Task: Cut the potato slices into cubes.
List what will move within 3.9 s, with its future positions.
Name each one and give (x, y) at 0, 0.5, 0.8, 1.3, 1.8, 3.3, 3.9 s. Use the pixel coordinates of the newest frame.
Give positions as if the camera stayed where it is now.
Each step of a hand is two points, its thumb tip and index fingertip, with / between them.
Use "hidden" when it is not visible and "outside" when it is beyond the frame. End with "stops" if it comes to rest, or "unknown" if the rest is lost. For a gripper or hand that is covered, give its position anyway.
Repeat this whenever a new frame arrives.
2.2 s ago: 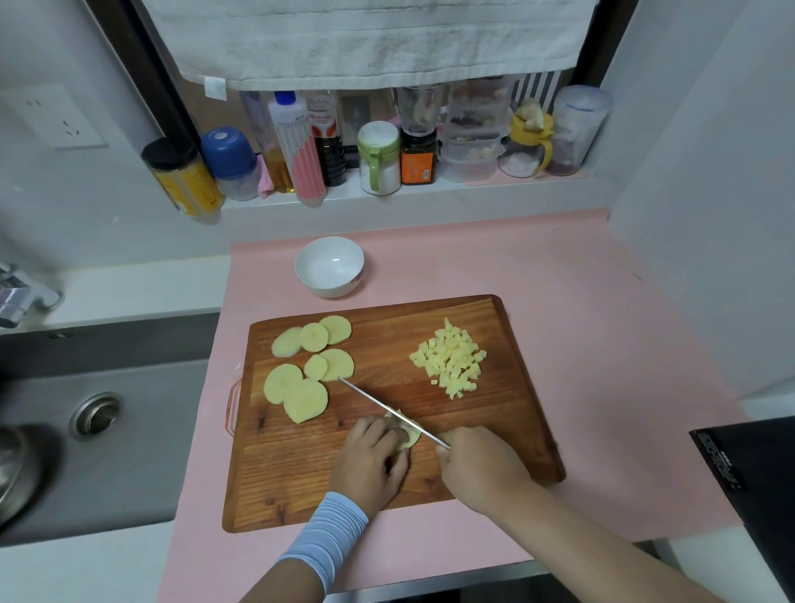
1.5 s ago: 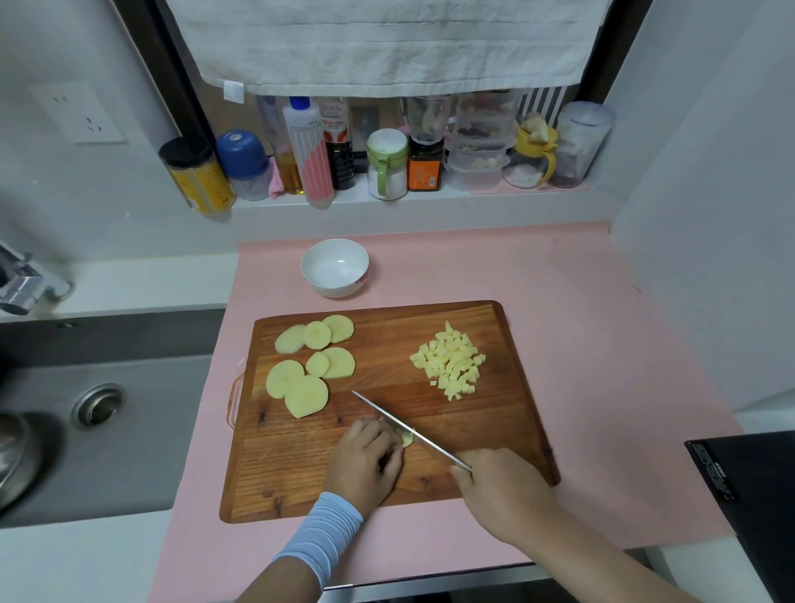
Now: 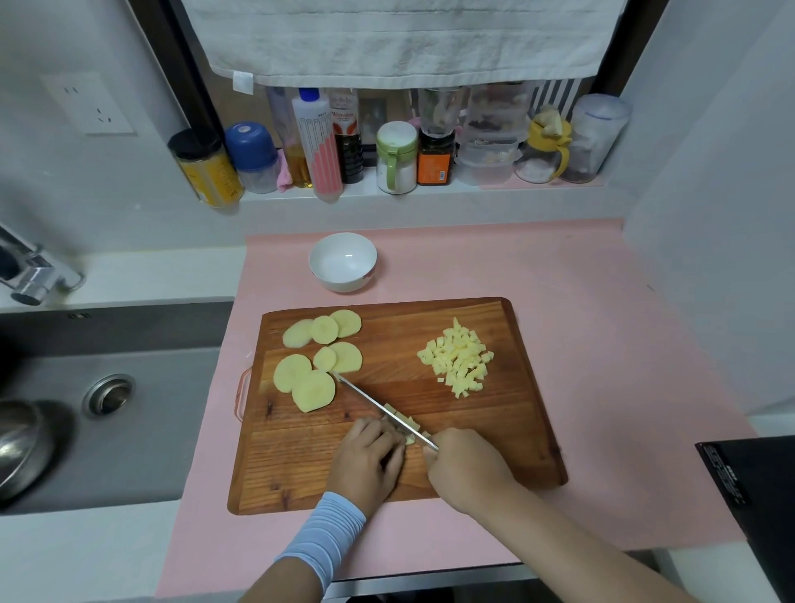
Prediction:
steel cleaver with dark handle: (395, 418) (398, 416) (405, 430) (396, 426) (397, 414) (447, 418) (448, 417)
potato slice in strips: (404, 425) (401, 429) (405, 427) (405, 426) (389, 433) (464, 387) (429, 398)
left hand: (403, 444)/(403, 445) (400, 444)/(398, 446) (400, 445)/(397, 447) (399, 444)/(398, 445) (394, 444)/(384, 431) (427, 393)/(450, 404) (418, 453)/(408, 419)
right hand: (429, 447)/(433, 464) (426, 440)/(434, 464) (434, 456)/(439, 475) (425, 455)/(430, 472) (427, 437)/(440, 458) (496, 449)/(481, 426) (489, 423)/(478, 412)

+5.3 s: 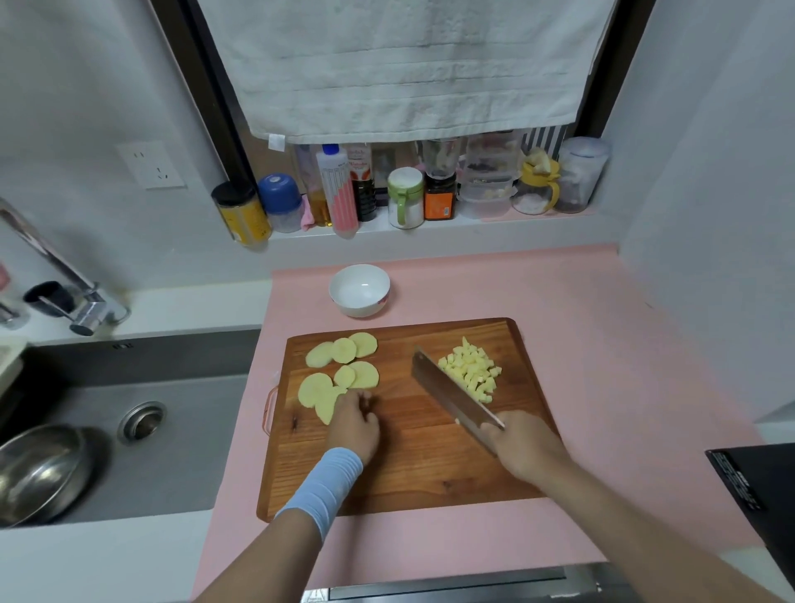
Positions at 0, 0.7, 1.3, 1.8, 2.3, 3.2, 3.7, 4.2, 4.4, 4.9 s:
steel cleaver with dark handle: (460, 402) (427, 378) (439, 384) (425, 417) (430, 407) (433, 419) (433, 408) (455, 381) (446, 394) (438, 399)
small round potato slice: (344, 375) (379, 395) (413, 414) (413, 410) (415, 411) (415, 412) (415, 419) (419, 411) stops
left hand: (367, 416)/(371, 400) (357, 377)/(343, 357) (415, 427)/(418, 422) (415, 423)/(421, 419) (414, 423)/(418, 423) (414, 423)/(416, 425) (411, 425)/(415, 428) (420, 417)/(419, 404) (424, 417)/(417, 409) (419, 414)/(419, 420)
right hand: (485, 420)/(487, 437) (447, 399)/(445, 413) (461, 407)/(466, 426) (456, 426)/(458, 432) (460, 425)/(474, 444) (463, 434)/(470, 454) (461, 425)/(480, 447) (478, 405)/(485, 427) (470, 414)/(475, 435) (460, 419)/(462, 436)

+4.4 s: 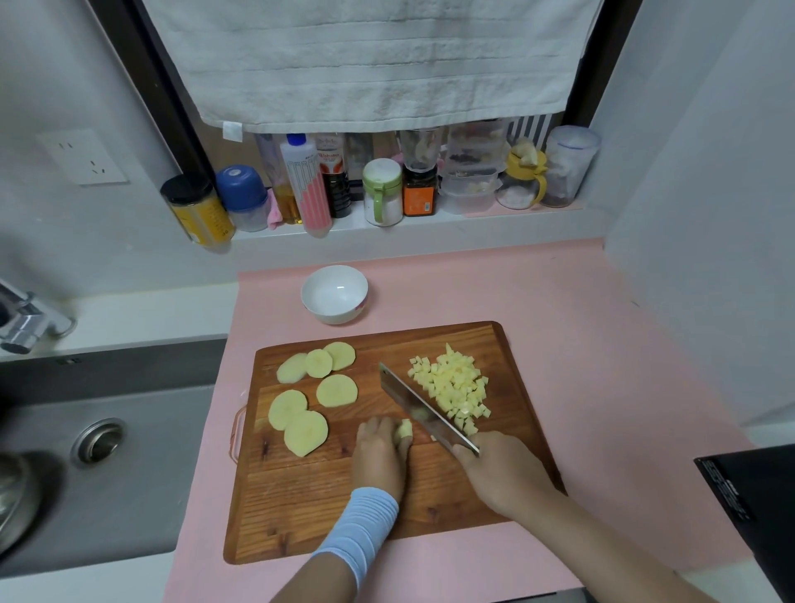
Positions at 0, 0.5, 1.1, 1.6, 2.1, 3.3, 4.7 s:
steel cleaver with dark handle: (431, 416) (422, 423) (409, 417) (401, 420) (406, 434) (428, 419) (463, 361)
small round potato slice: (404, 430) (405, 430) (405, 436) (400, 436) (399, 443) hidden (435, 413)
left hand: (407, 436)/(400, 428) (402, 436)/(402, 441) (399, 443)/(401, 444) (397, 446)/(398, 445) (395, 444)/(395, 447) (362, 391)/(378, 390) (424, 372)/(429, 373)
right hand: (457, 438)/(463, 460) (447, 445)/(449, 462) (431, 446)/(434, 468) (428, 446)/(427, 461) (433, 461)/(433, 479) (472, 464)/(466, 450) (486, 381)/(486, 393)

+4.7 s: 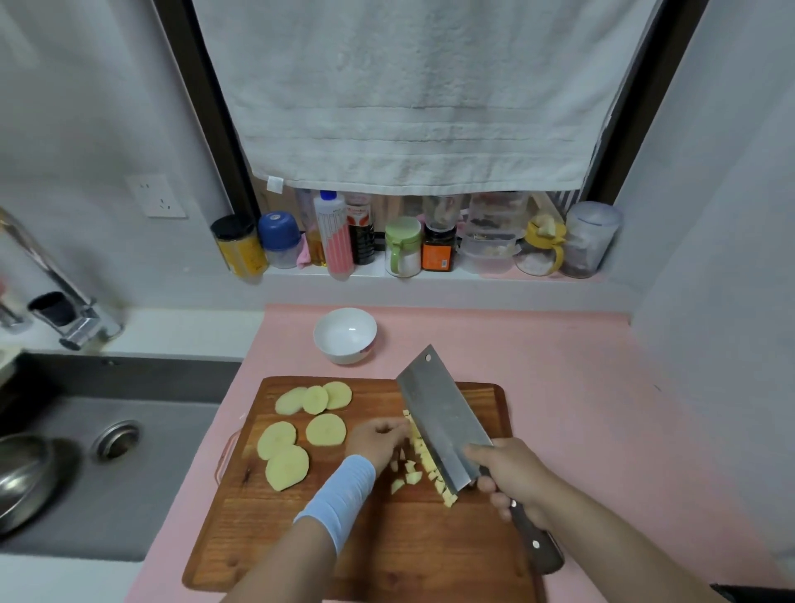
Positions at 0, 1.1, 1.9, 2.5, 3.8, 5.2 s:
steel cleaver with dark handle: (445, 420) (434, 437) (382, 449) (363, 471) (367, 456) (342, 459)
large oval potato slice: (325, 430) (320, 424) (368, 459) (377, 490) (357, 486) (364, 484)
left hand: (408, 426)/(413, 428) (345, 439)/(357, 429) (348, 471)/(359, 432) (359, 511)/(358, 497) (349, 511)/(349, 466) (348, 504)/(345, 495)
right hand: (464, 445)/(464, 459) (456, 466)/(455, 477) (397, 476)/(394, 507) (384, 498)/(383, 508) (386, 478)/(384, 494) (368, 492)/(371, 517)

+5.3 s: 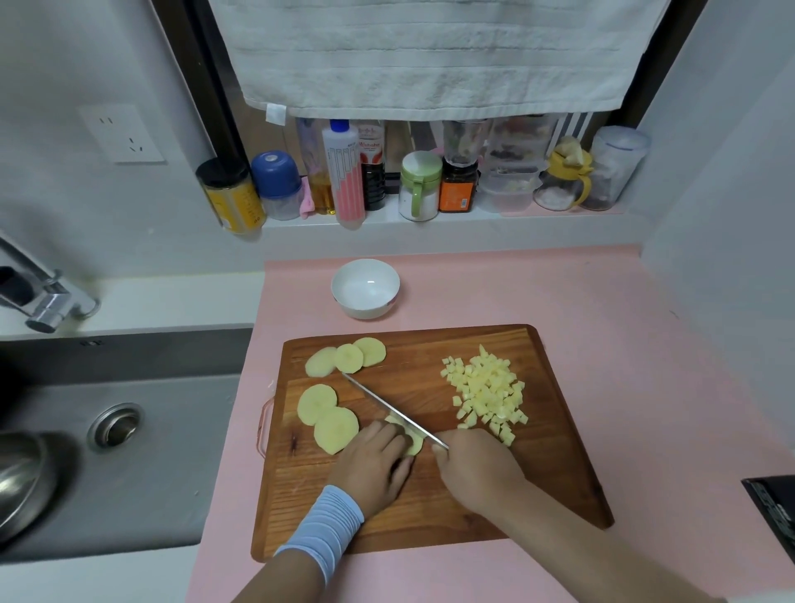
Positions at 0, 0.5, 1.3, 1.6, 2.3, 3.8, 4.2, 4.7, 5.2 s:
steel cleaver with dark handle: (402, 415) (420, 437) (403, 425) (422, 446) (401, 431) (416, 443) (425, 455) (417, 452) (429, 418)
large oval potato slice: (409, 436) (407, 442) (405, 438) (408, 449) (403, 446) (405, 452) (406, 456) (406, 458) (415, 441)
left hand: (409, 457)/(404, 450) (410, 456)/(403, 451) (408, 457)/(401, 458) (409, 454)/(403, 454) (405, 456)/(399, 459) (403, 453)/(399, 458) (403, 454)/(401, 458) (401, 453)/(401, 456) (327, 369)/(339, 366)
right hand: (436, 442)/(447, 469) (454, 459)/(460, 485) (438, 449)/(441, 473) (456, 468)/(460, 491) (437, 458)/(449, 477) (450, 464)/(461, 488) (457, 478)/(469, 502) (451, 475)/(461, 497) (474, 427)/(463, 417)

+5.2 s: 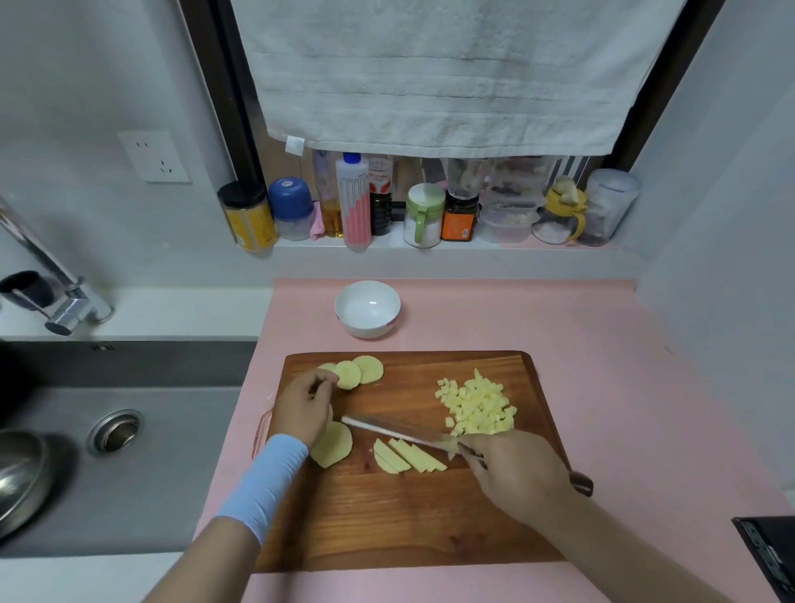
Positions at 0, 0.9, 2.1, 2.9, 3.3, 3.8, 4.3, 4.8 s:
steel cleaver with dark handle: (420, 434) (454, 401) (428, 446) (433, 440) (426, 448) (418, 464) (408, 448) (411, 452)
left hand: (326, 383)/(337, 380) (427, 456)/(420, 443) (396, 485)/(390, 446) (399, 449)/(383, 439) (403, 483)/(394, 462) (403, 483)/(398, 470) (404, 480)/(398, 470) (398, 487)/(394, 480)
right hand: (463, 445)/(453, 436) (479, 425)/(476, 447) (449, 474)/(451, 499) (454, 466)/(453, 485) (451, 471)/(456, 495) (452, 488)/(457, 512) (437, 475)/(442, 495) (440, 473)/(449, 498)

